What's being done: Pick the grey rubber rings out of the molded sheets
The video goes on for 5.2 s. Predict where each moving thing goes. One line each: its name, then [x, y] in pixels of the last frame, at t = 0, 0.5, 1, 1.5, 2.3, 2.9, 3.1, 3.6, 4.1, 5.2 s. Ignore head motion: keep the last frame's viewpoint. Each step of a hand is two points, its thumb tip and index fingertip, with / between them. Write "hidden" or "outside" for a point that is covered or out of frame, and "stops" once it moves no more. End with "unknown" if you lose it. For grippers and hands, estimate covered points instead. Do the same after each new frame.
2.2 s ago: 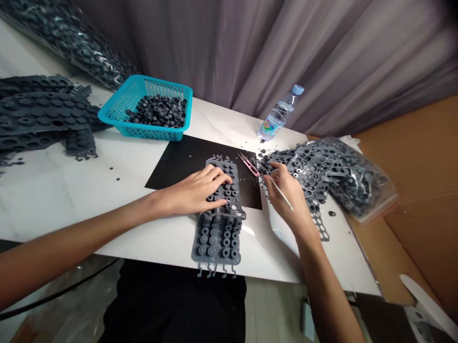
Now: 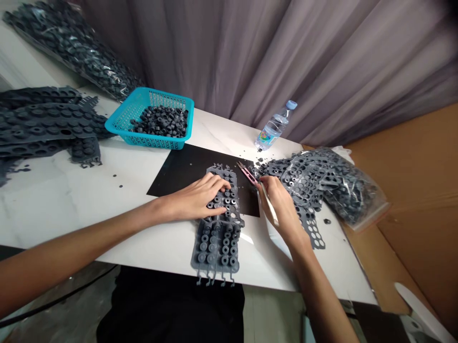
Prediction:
white tweezers: [269, 204] [263, 213] [260, 216] [254, 220] [265, 208] [248, 213] [247, 213] [245, 220] [250, 212] [247, 219]
left hand: [227, 209]/[229, 192] [228, 209]/[224, 195] [228, 209]/[224, 195] [228, 208]/[225, 194] [228, 205]/[226, 193] [219, 195]/[221, 188] [219, 195]/[222, 189] [220, 195]/[224, 187] [220, 196]/[221, 181] [219, 198]/[217, 184]
right hand: [259, 185]/[259, 179] [235, 199]/[235, 197] [232, 201]/[232, 198] [230, 197]/[230, 192] [241, 187]/[244, 183] [221, 201]/[223, 197] [219, 201]/[222, 197] [220, 197]/[218, 190] [225, 195]/[224, 190] [222, 195]/[223, 189]

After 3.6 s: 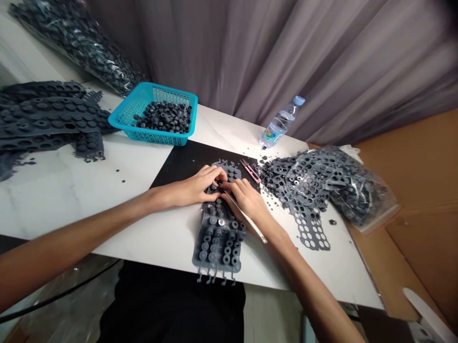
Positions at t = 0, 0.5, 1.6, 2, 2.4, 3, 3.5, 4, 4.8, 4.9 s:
white tweezers: [248, 218] [253, 210] [250, 217] [243, 217] [260, 212] [260, 218] [263, 216] [260, 220] stops
right hand: [222, 194]/[221, 187] [227, 192]/[227, 188] [225, 192]/[226, 186] [226, 187]/[226, 185] [232, 191]/[234, 188] [228, 199]/[230, 194] [233, 194]/[234, 190] [230, 199]/[231, 197] [229, 198]/[232, 196] [230, 197]/[230, 193]

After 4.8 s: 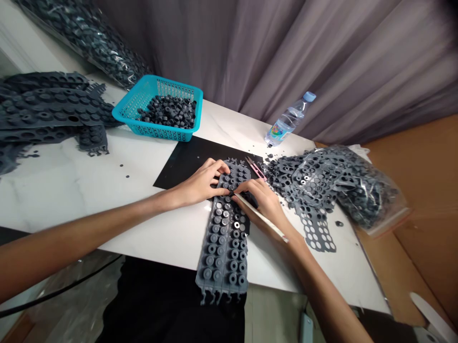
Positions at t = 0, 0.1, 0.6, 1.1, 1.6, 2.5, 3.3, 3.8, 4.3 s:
white tweezers: [264, 219] [263, 218] [255, 217] [270, 207] [261, 214] [258, 219] [261, 221] [255, 221] [256, 213]
right hand: [235, 196]/[237, 195] [235, 195]/[236, 191] [242, 185]/[241, 178] [248, 184]/[249, 179] [231, 197]/[232, 193] [232, 194]/[230, 187] [230, 198]/[232, 195] [230, 195]/[228, 187] [246, 181]/[246, 174]

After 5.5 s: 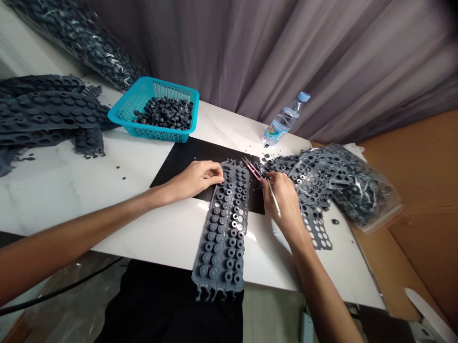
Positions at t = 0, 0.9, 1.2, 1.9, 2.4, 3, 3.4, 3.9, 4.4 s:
white tweezers: [274, 198] [276, 200] [275, 203] [271, 207] [268, 210] [274, 198] [276, 201] [279, 205] [278, 208]
left hand: [226, 179]/[221, 180] [225, 175]/[221, 173] [229, 193]/[230, 180] [232, 195]/[235, 179] [231, 197]/[238, 185] [232, 196]/[235, 184] [231, 194]/[235, 184] [231, 194]/[233, 183] [231, 193]/[239, 183]
right hand: [266, 179]/[265, 176] [257, 181]/[258, 182] [251, 183]/[254, 184] [243, 191]/[245, 191] [244, 189]/[241, 186] [262, 180]/[263, 180] [247, 185]/[250, 184] [247, 190]/[248, 191] [247, 191]/[247, 191]

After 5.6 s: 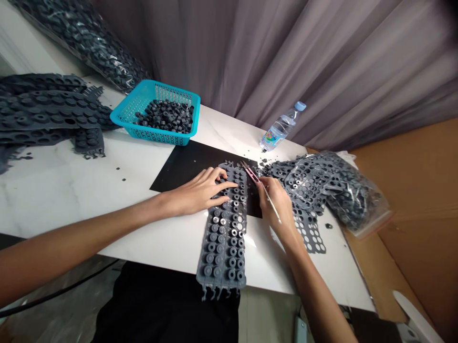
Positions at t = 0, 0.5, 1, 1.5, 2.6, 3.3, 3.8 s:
white tweezers: [272, 204] [269, 203] [267, 209] stops
right hand: [260, 183]/[257, 183] [258, 185]/[256, 184] [251, 188]/[244, 187] [248, 189]/[244, 189] stops

